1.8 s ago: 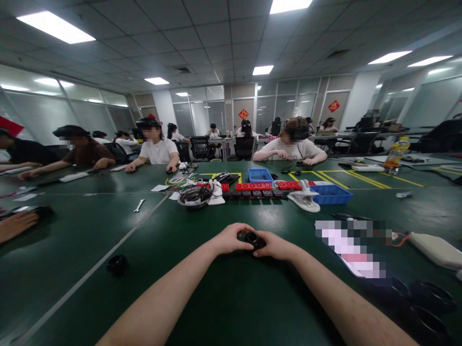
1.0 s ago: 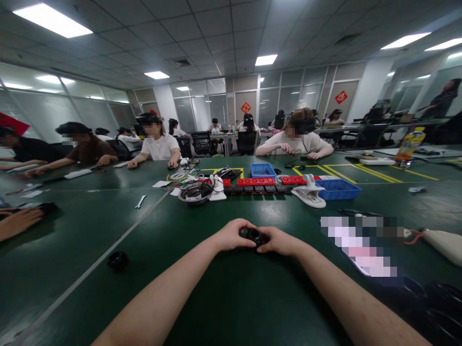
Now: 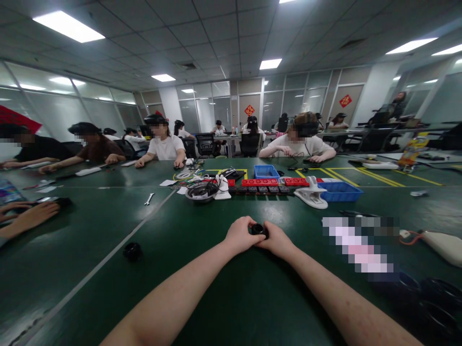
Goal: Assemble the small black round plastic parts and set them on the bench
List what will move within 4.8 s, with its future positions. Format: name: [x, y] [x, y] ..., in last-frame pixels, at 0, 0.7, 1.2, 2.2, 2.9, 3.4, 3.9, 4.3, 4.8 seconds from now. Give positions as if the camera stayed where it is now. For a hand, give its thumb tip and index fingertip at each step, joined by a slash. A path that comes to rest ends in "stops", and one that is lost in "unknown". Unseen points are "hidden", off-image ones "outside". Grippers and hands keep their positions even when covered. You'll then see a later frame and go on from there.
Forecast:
left hand: [263, 238]/[256, 228] [261, 239]/[262, 225] [260, 245]/[264, 230] [263, 245]/[263, 231] [263, 240]/[257, 229] [261, 248]/[264, 233] [262, 248]/[263, 233] [263, 248]/[261, 232] [264, 239]/[255, 227]
right hand: [256, 243]/[264, 234] [263, 245]/[255, 229] [265, 251]/[255, 238] [263, 251]/[258, 236] [256, 246]/[257, 228] [265, 252]/[256, 240] [265, 251]/[257, 241] [262, 251]/[257, 237] [252, 242]/[261, 235]

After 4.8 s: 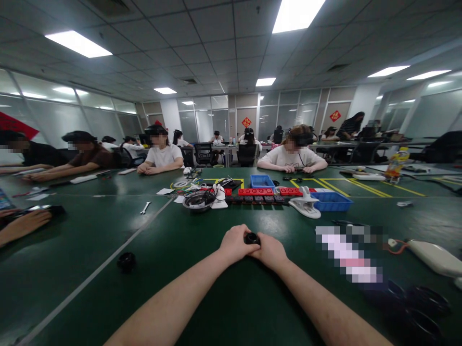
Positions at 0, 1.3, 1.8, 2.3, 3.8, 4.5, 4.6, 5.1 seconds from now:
left hand: [258, 248]/[250, 237] [255, 259]/[256, 243] [255, 259]/[256, 243] [259, 259]/[254, 242] [255, 256]/[255, 242] [254, 257]/[254, 242] [256, 255]/[254, 241] [259, 246]/[252, 235]
right hand: [247, 251]/[256, 245] [259, 262]/[253, 252] [259, 262]/[253, 252] [257, 262]/[257, 249] [257, 262]/[250, 249] [257, 262]/[252, 249] [256, 262]/[255, 249] [251, 251]/[258, 242]

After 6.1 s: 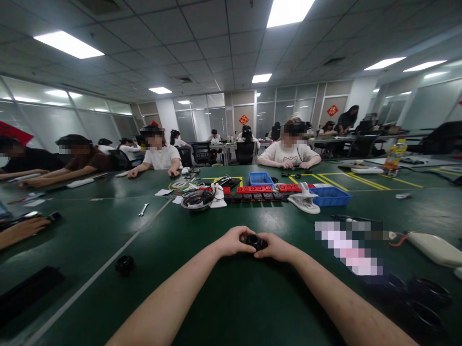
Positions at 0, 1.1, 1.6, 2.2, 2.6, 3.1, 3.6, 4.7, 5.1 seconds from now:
right hand: [256, 256]/[251, 245] [252, 246]/[258, 240] [257, 255]/[249, 237] [257, 256]/[251, 244] [257, 256]/[252, 243] [255, 256]/[255, 243] [251, 245]/[258, 239] [258, 257]/[252, 246] [258, 257]/[251, 246]

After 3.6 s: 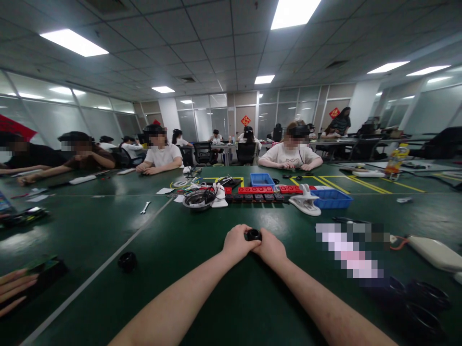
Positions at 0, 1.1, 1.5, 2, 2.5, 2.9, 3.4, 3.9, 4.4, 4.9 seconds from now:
left hand: [260, 244]/[253, 233] [257, 253]/[258, 238] [257, 253]/[258, 238] [257, 253]/[258, 238] [260, 248]/[253, 236] [258, 244]/[251, 233] [255, 254]/[256, 239] [259, 253]/[259, 237] [259, 254]/[259, 239] [262, 246]/[254, 235]
right hand: [253, 245]/[259, 240] [260, 257]/[253, 246] [259, 257]/[253, 246] [260, 257]/[254, 247] [252, 252]/[259, 243] [249, 251]/[256, 237] [258, 257]/[252, 246] [258, 257]/[253, 245] [259, 258]/[254, 247] [256, 254]/[259, 245]

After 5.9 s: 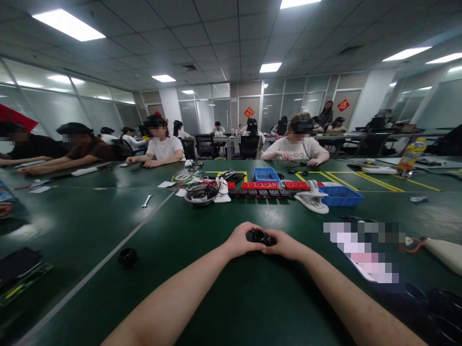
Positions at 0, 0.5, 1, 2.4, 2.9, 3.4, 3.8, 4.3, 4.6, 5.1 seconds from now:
left hand: [265, 249]/[263, 230] [266, 248]/[264, 230] [265, 248]/[263, 231] [263, 249]/[262, 233] [263, 249]/[262, 232] [263, 249]/[263, 232] [263, 249]/[262, 233] [264, 244]/[258, 231] [263, 238]/[256, 228] [263, 250]/[262, 236]
right hand: [263, 251]/[257, 239] [265, 250]/[258, 240] [264, 250]/[259, 242] [272, 237]/[264, 218] unknown

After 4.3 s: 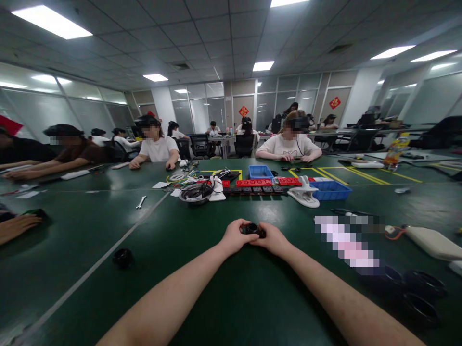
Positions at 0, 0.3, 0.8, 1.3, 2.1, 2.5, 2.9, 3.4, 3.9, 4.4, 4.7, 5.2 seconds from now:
right hand: [252, 241]/[258, 236] [252, 235]/[257, 233] [258, 248]/[252, 236] [256, 248]/[250, 236] [251, 244]/[257, 235] [250, 244]/[253, 231] [258, 249]/[252, 238] [258, 249]/[251, 238] [252, 246]/[258, 236] [252, 244]/[259, 232] [259, 247]/[253, 234] [260, 249]/[252, 238]

